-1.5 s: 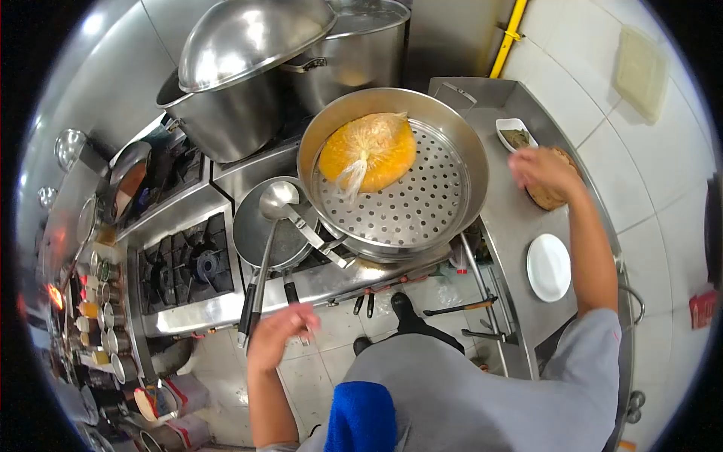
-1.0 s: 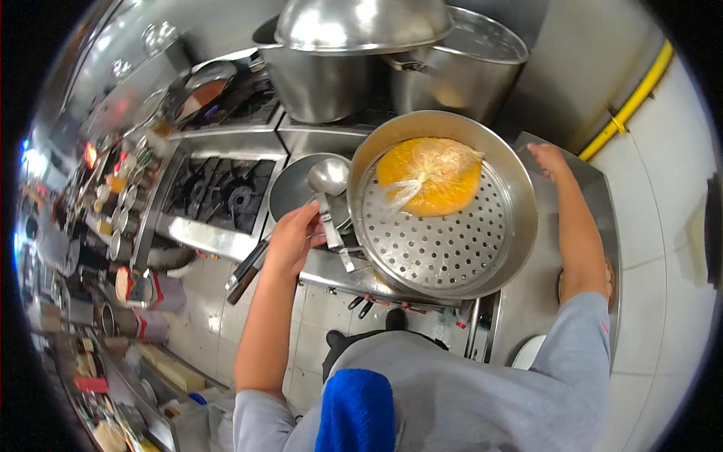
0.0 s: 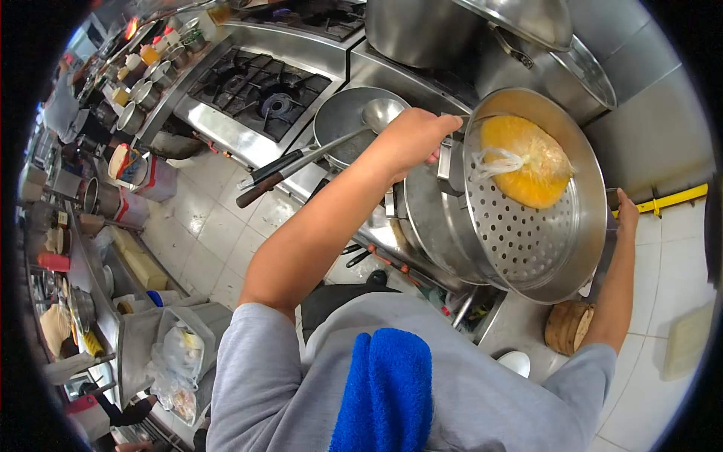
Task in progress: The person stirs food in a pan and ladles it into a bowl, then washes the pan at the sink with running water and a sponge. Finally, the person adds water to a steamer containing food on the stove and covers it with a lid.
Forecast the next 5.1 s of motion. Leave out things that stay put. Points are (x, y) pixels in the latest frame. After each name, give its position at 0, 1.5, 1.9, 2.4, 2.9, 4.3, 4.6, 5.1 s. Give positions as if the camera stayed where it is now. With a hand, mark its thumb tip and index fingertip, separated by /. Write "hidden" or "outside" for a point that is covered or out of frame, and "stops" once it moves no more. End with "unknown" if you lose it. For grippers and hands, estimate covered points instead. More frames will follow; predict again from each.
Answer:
perforated metal steamer tray: (531, 195) (499, 193) stops
left hand: (459, 121)/(447, 144) (407, 159)/(401, 174) (405, 157)/(395, 178) (406, 154)/(394, 173) (407, 149)/(391, 165) (407, 158)/(392, 173) (406, 155)/(392, 172) unknown
right hand: (619, 187)/(617, 198) (594, 179)/(594, 183) (585, 342)/(581, 332) outside (424, 451)/(421, 447) (416, 449)/outside (419, 450)/outside unknown

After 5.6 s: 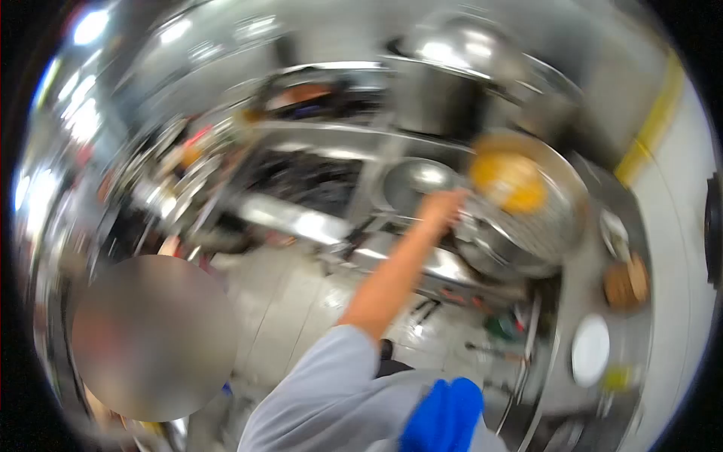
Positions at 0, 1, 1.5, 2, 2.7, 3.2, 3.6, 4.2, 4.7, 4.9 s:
long-handled metal saucepan: hidden (596, 438) (590, 273) (526, 186) (568, 167) (636, 181) (646, 188) (632, 176) (623, 169) (623, 169)
left hand: (462, 193)/(462, 208) (392, 337)/(384, 339) (374, 328)/(369, 333) (341, 335)/(337, 336) (363, 309)/(359, 309) (394, 306)/(390, 306) (441, 300)/(433, 301) unknown
right hand: (552, 440)/(553, 440) outside (606, 331)/(618, 323) (543, 228)/(546, 241) (568, 203)/(550, 215) (628, 222)/(613, 229) (641, 225)/(642, 230) unknown

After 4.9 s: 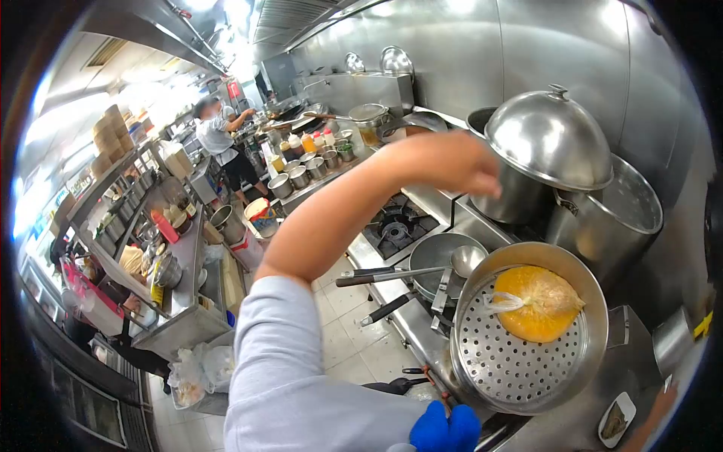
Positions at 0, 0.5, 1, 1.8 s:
domed steel lid: (549, 139) (549, 139) (544, 136) (550, 205)
left hand: (496, 194)/(489, 182) (540, 83)/(536, 79) (555, 90)/(559, 86) (570, 122)/(575, 112)

